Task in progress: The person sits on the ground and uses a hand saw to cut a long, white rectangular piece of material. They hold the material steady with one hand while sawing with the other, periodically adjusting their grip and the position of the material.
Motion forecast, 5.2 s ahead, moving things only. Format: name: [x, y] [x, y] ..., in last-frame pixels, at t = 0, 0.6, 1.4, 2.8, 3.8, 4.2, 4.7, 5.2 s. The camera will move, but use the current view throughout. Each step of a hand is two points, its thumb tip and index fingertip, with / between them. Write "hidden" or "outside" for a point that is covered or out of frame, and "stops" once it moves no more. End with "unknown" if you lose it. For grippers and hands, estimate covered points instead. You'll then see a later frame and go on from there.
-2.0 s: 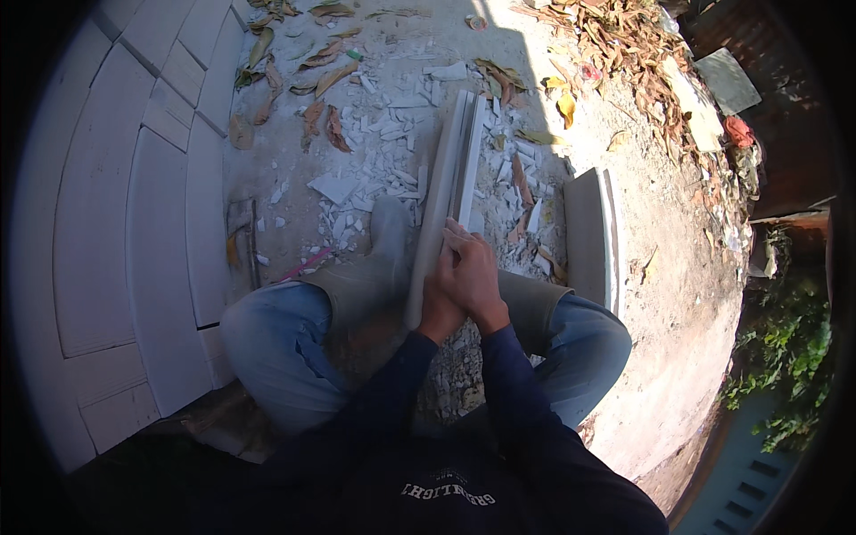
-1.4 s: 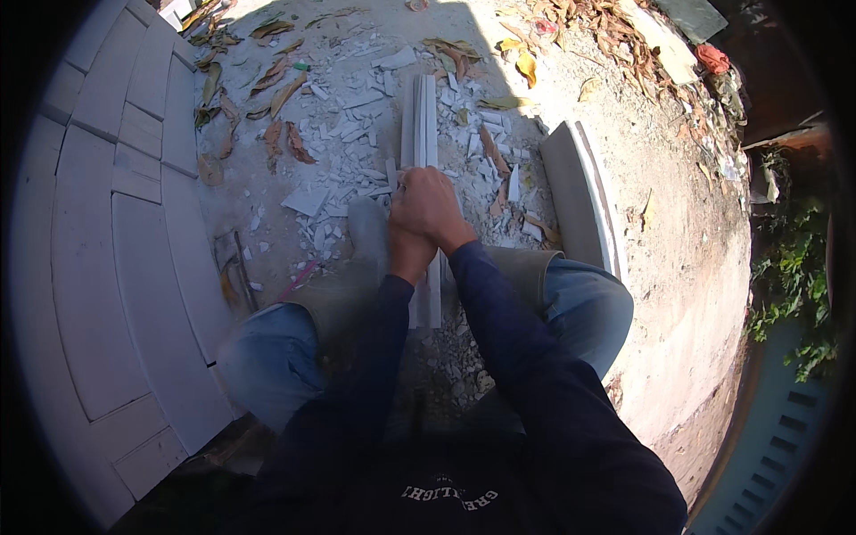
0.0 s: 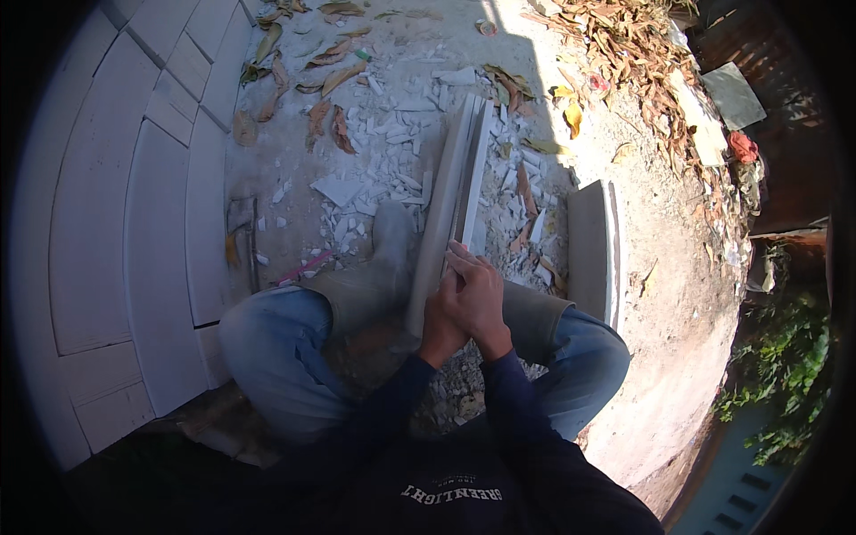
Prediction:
hand saw with red handle: [464, 201] [466, 206] [474, 161] [470, 166] [463, 206] [458, 249] [460, 228] [462, 211]
left hand: [483, 279]/[470, 256] [484, 294]/[467, 262] [487, 244]/[477, 228] [483, 260]/[471, 239] [478, 301]/[463, 274] [475, 329]/[457, 294] [476, 315]/[459, 283] [468, 298]/[451, 271]
right hand: [457, 259]/[452, 242] [458, 265]/[453, 248] [468, 214]/[466, 201] [460, 230]/[459, 218] [450, 276]/[449, 261] [449, 320]/[446, 299] [450, 291]/[447, 275] [440, 285]/[439, 270]

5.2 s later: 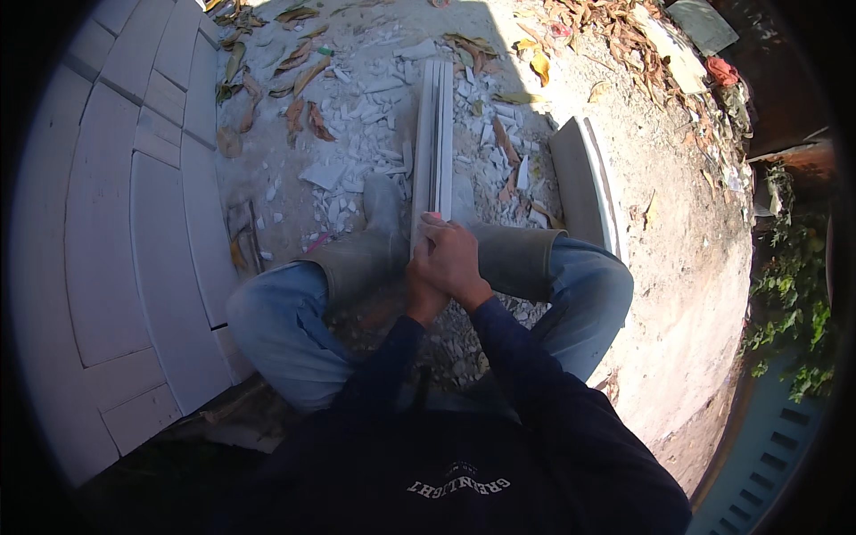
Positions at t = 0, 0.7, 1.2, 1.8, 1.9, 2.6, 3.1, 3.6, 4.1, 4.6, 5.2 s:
hand saw with red handle: [437, 167] [438, 175] [437, 203] [433, 182] [440, 138] [437, 144] [438, 132] [440, 131] [437, 132] [435, 165] [438, 161]
left hand: [461, 250]/[441, 228] [462, 265]/[443, 241] [463, 286]/[444, 259] [465, 273]/[441, 244] [465, 219]/[451, 203] [461, 226]/[447, 210] [462, 214]/[448, 200] [464, 208]/[452, 196] [467, 203]/[451, 186] [470, 235]/[462, 224] [472, 226]/[458, 219]
right hand: [428, 239]/[426, 226] [432, 245]/[428, 231] [433, 273]/[428, 258] [435, 252]/[431, 238] [438, 195]/[435, 183] [431, 205]/[429, 192] [434, 193]/[431, 182] [436, 186]/[433, 177] [438, 179]/[433, 170] [441, 220]/[436, 204] [435, 214]/[449, 191]

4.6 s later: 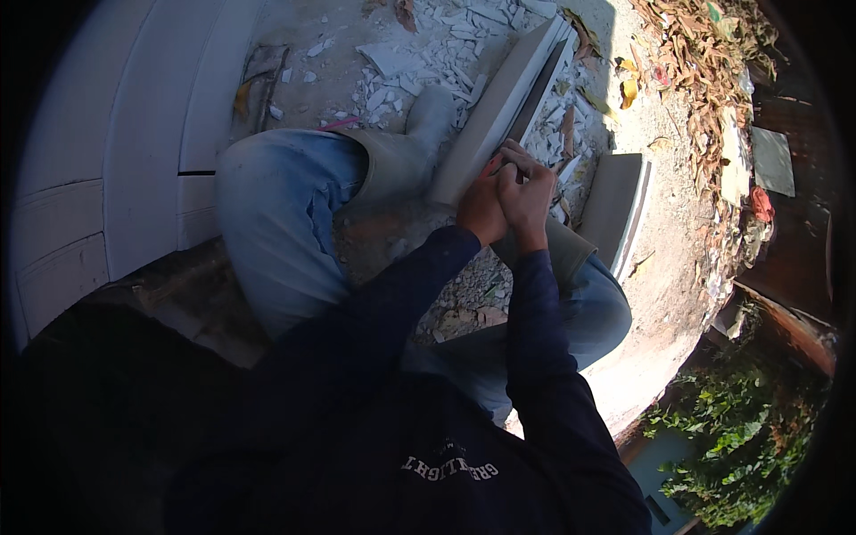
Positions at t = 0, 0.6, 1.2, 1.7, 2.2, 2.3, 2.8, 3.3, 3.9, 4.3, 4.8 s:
hand saw with red handle: [527, 118] [530, 116] [528, 121] [523, 115] [533, 114] [525, 113] [530, 112] [533, 118] [532, 116] [553, 93] [546, 93]
left hand: [520, 199]/[515, 185] [524, 192]/[512, 178] [507, 193]/[504, 186] [485, 184]/[483, 185] [498, 183]/[494, 182] [493, 181]/[488, 182] [504, 185]/[499, 184] [512, 182]/[496, 190] [513, 175]/[496, 185] [543, 148]/[521, 157] [532, 144]/[519, 153]
right hand: [506, 171]/[505, 152] [503, 162]/[521, 148] [475, 190]/[473, 189] [472, 181]/[465, 182] [471, 181]/[469, 179] [470, 182]/[467, 181] [477, 185]/[466, 185] stops

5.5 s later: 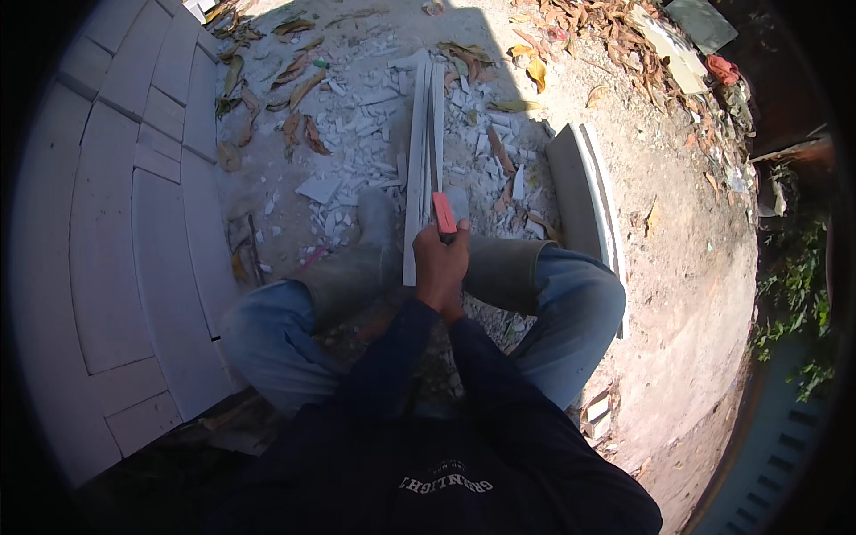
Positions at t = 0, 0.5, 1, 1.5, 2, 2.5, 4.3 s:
hand saw with red handle: [435, 167] [413, 158] [414, 160] [418, 167] [428, 131] [417, 178] [417, 231]
left hand: [461, 222]/[451, 233] [422, 202]/[417, 221] [422, 202]/[417, 220] [425, 212]/[420, 232] [441, 178]/[431, 188] [420, 231]/[416, 251] [429, 291]/[426, 298]

